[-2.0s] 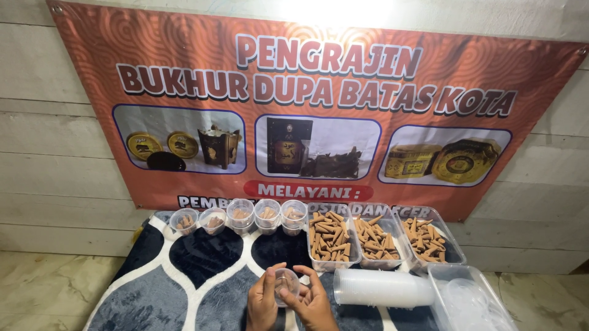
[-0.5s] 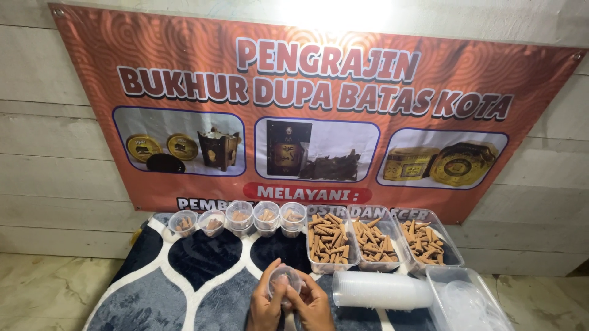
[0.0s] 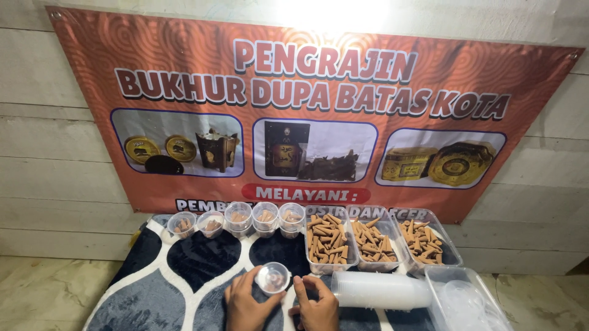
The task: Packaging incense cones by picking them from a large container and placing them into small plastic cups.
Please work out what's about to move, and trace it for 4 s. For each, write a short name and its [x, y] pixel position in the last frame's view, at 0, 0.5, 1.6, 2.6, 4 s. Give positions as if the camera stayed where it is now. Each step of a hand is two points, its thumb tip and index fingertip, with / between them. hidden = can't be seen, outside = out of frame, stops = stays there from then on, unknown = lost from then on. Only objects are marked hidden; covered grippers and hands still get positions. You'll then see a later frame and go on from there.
lidded clear plastic cup of incense cones: [272, 279] [194, 226] [210, 218] stops
left hand: [285, 295]/[262, 269] [205, 238]/[177, 221] [283, 295]/[279, 297] stops
right hand: [296, 277]/[298, 282] [295, 280]/[297, 286] [288, 302]/[299, 304] [287, 307]/[296, 308] [314, 288]/[317, 283]

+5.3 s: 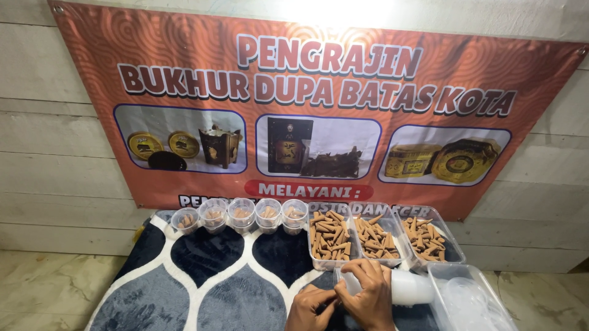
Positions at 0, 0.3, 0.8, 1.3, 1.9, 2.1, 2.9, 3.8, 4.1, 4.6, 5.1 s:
small clear plastic cup: hidden [336, 285] [296, 267] [292, 265] [290, 282] stops
brown incense cone: hidden hidden hidden hidden hidden hidden [316, 262] [287, 288] [287, 288] [286, 287] hidden
brown incense cone: hidden hidden hidden hidden hidden hidden hidden hidden hidden [319, 240] [305, 262]
left hand: [339, 301]/[342, 295] [333, 299]/[336, 294] [282, 273]/[289, 274] [305, 278]/[280, 261] [316, 294]/[282, 267] [307, 289]/[290, 266] [304, 287]/[290, 267] [301, 288]/[292, 270] stops
right hand: [342, 282]/[342, 275] [345, 284]/[344, 276] [345, 282]/[345, 274] [342, 278]/[345, 272] [320, 243]/[323, 234] [318, 246]/[321, 247] [306, 262]/[307, 258] [315, 239]/[317, 228] [315, 243]/[307, 233] [312, 241]/[310, 233] [290, 289]/[286, 285]

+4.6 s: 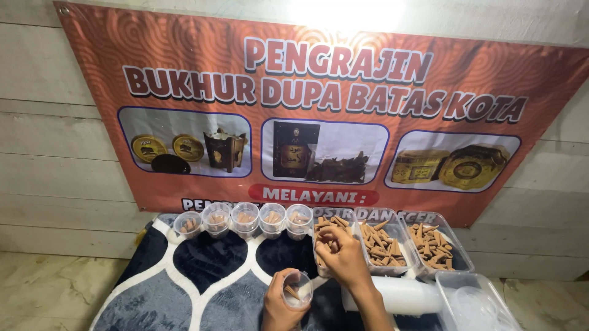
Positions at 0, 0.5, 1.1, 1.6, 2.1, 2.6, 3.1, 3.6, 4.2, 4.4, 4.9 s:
brown incense cone: [326, 245] [311, 266] [294, 292] hidden hidden hidden hidden hidden hidden hidden hidden
brown incense cone: hidden hidden hidden hidden hidden hidden hidden [300, 267] [293, 285] hidden hidden
right hand: [319, 245]/[316, 237] [296, 293]/[292, 289] [326, 248]/[325, 242] [334, 253]/[331, 256] [302, 294]/[300, 293] [315, 257]/[313, 257] [349, 242]/[343, 244] [307, 279]/[302, 274] [303, 276]/[304, 276] [337, 252]/[332, 240] [320, 243]/[322, 236]

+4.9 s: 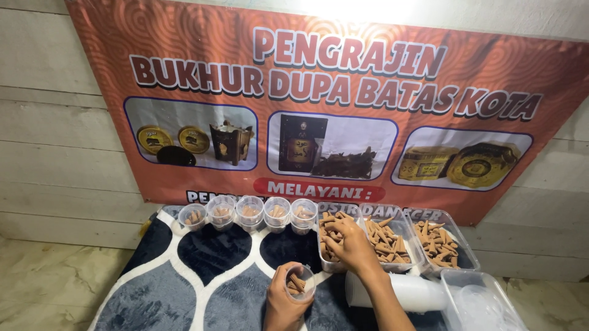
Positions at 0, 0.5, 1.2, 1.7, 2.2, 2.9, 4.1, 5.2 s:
round clear plastic lid: hidden hidden hidden hidden [483, 283] [478, 285] [301, 286] [305, 284]
left hand: [311, 289]/[302, 269] [306, 285]/[301, 268] [314, 288]/[303, 267] [313, 287]/[303, 269] [313, 287]/[303, 269] [314, 288]/[303, 269] [281, 279]/[304, 269] [307, 296]/[301, 269]
right hand: [323, 239]/[325, 232] [292, 287]/[300, 289] [459, 281]/[468, 282] [455, 281]/[470, 278] [472, 278]/[483, 271] [461, 280]/[485, 276] [293, 301]/[296, 288] [297, 299]/[299, 276]

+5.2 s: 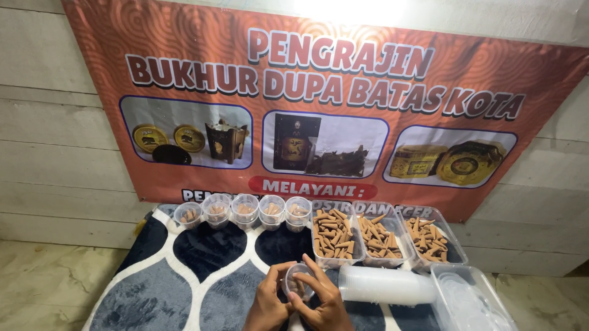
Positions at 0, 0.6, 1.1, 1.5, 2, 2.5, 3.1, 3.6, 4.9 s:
small clear plastic cup: [299, 284] [297, 288] [302, 283] [300, 280] [293, 286] [287, 281] [289, 281] [288, 283] [288, 286]
round clear plastic lid: [299, 281] [296, 286] [302, 280] [300, 278] [293, 284] [287, 280] [289, 280] [288, 281] [288, 285]
left hand: [301, 293]/[295, 266] [292, 286]/[286, 271] [294, 285]/[291, 274] [298, 290]/[286, 273] [292, 275]/[291, 262] [283, 270]/[288, 264] [276, 267]/[288, 263] stops
right hand: [291, 296]/[293, 274] [286, 296]/[294, 274] [293, 286]/[302, 271] [300, 279]/[305, 268] [294, 284]/[296, 269] [296, 281]/[299, 272] [295, 284]/[301, 266] [301, 276]/[291, 268] [294, 282]/[284, 265]

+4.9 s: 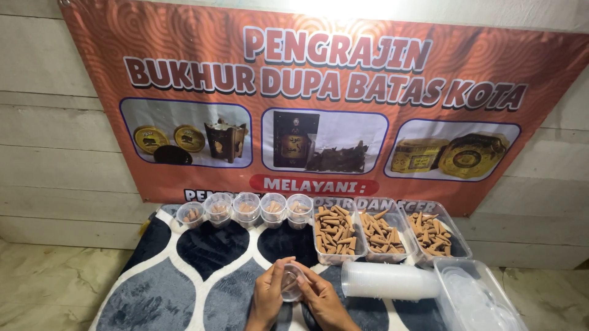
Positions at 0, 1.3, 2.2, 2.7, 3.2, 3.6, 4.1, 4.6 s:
right hand: [298, 279]/[288, 262] [293, 287]/[294, 265] [300, 279]/[297, 268] [291, 289]/[293, 272] [299, 281]/[292, 269] [288, 293]/[298, 271] [288, 294]/[290, 269] [295, 284]/[297, 271]

